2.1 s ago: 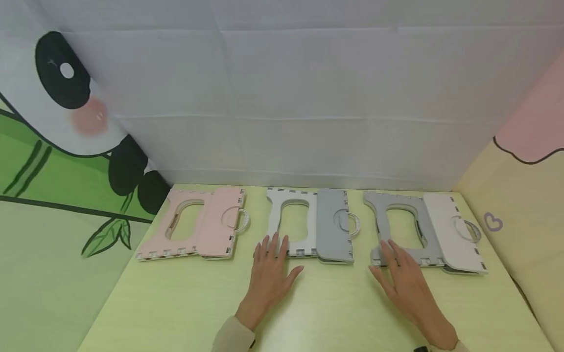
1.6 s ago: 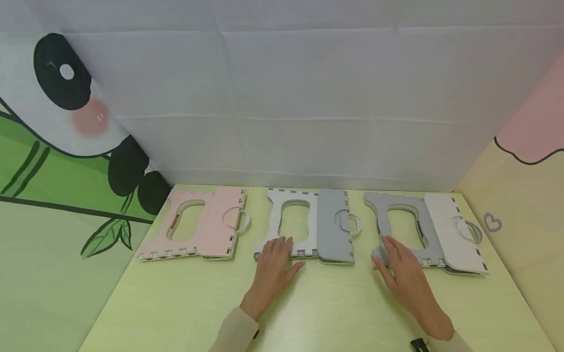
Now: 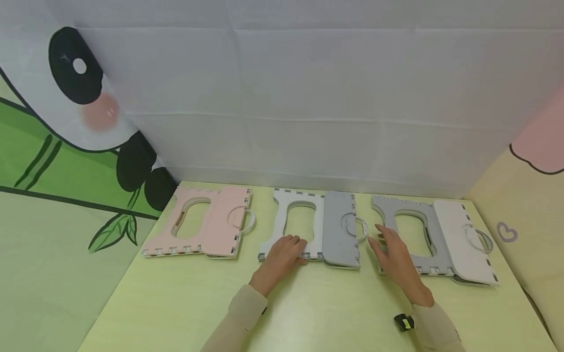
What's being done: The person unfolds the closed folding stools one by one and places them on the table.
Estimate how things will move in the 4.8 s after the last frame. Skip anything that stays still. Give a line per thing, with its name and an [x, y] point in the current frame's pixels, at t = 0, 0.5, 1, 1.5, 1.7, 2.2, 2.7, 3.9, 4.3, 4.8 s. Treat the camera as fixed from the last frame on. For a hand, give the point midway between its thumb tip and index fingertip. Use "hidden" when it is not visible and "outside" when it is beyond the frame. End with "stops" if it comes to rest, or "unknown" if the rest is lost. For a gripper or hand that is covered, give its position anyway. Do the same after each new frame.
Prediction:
white and blue-gray folding stool: [317, 228] [317, 228] [317, 228] [318, 227] [319, 227] [318, 227] [320, 227] [327, 223] [330, 221] [332, 219]
left hand: [297, 256] [298, 255] [298, 255] [298, 255] [299, 255] [299, 254] [301, 254] [309, 252] [311, 251] [313, 250]
right hand: [363, 232] [358, 229] [355, 226] [354, 228] [354, 227] [355, 228] [356, 227] [367, 213] [371, 207] [372, 202]

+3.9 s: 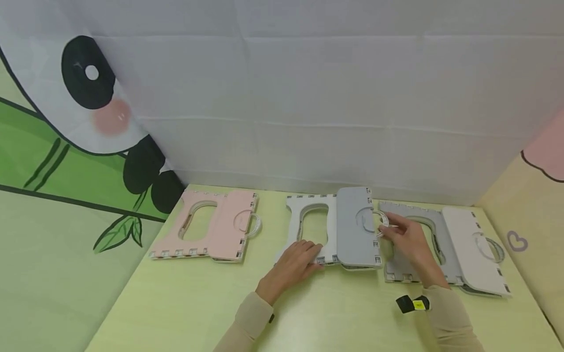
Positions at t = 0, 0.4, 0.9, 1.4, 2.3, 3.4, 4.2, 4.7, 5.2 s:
white and blue-gray folding stool: [333, 228] [336, 226] [338, 224] [338, 220] [338, 215] [339, 210] stops
left hand: [314, 257] [316, 255] [319, 255] [320, 253] [322, 250] [326, 248] stops
right hand: [373, 218] [377, 212] [378, 207] [378, 200] [372, 186] [358, 174] [351, 169] [344, 168] [339, 168]

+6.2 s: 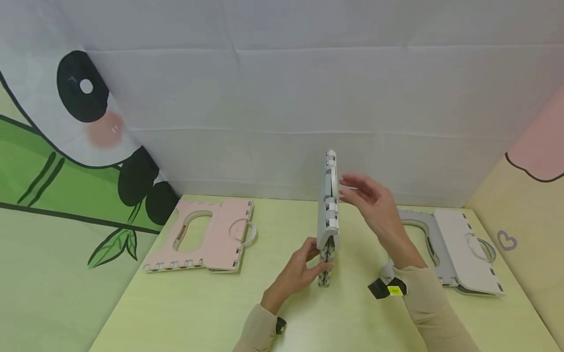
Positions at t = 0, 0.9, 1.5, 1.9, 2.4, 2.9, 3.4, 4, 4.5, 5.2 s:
right hand: [334, 184] [342, 206] [340, 219] [338, 226] [335, 237] [331, 246] [327, 253] [322, 256] stops

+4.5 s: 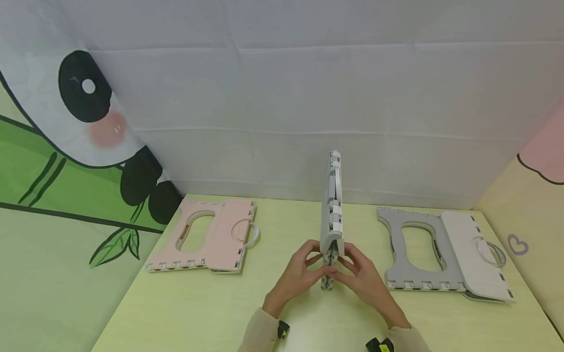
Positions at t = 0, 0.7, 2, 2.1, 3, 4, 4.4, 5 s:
left hand: [324, 257] [323, 257] [320, 256] [320, 256] [314, 256] [307, 255] [305, 256] [301, 255]
right hand: [322, 258] [324, 258] [336, 257] [336, 256] [338, 257] [342, 258] stops

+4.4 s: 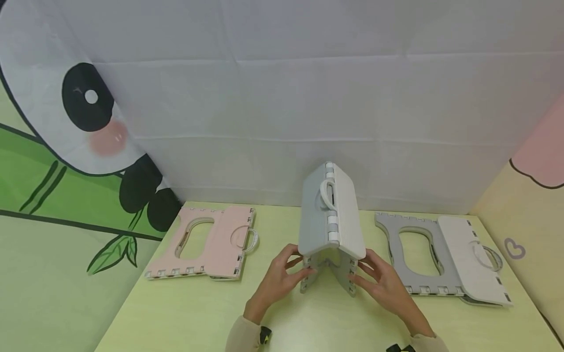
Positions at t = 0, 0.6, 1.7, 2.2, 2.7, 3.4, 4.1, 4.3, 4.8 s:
left hand: [303, 261] [300, 260] [297, 259] [297, 258] [286, 254] [279, 247] [286, 241] [289, 240] [301, 241]
right hand: [341, 262] [343, 262] [345, 263] [346, 263] [351, 261] [367, 250] [368, 241] [366, 240] [356, 241]

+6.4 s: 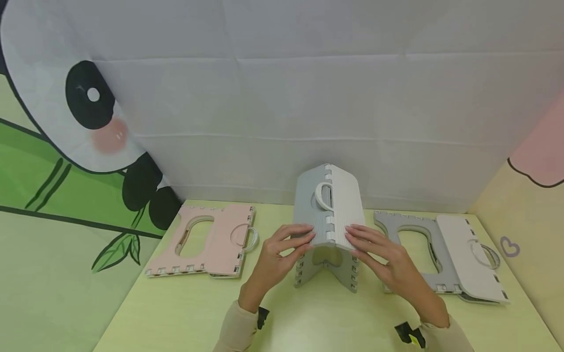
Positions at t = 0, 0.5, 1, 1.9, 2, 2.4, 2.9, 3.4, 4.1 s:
left hand: [303, 241] [303, 241] [303, 240] [305, 239] [305, 239] [306, 239] [312, 238] [322, 237] [343, 244]
right hand: [343, 246] [342, 244] [342, 243] [341, 241] [341, 241] [341, 241] [348, 242] [359, 241] [372, 240]

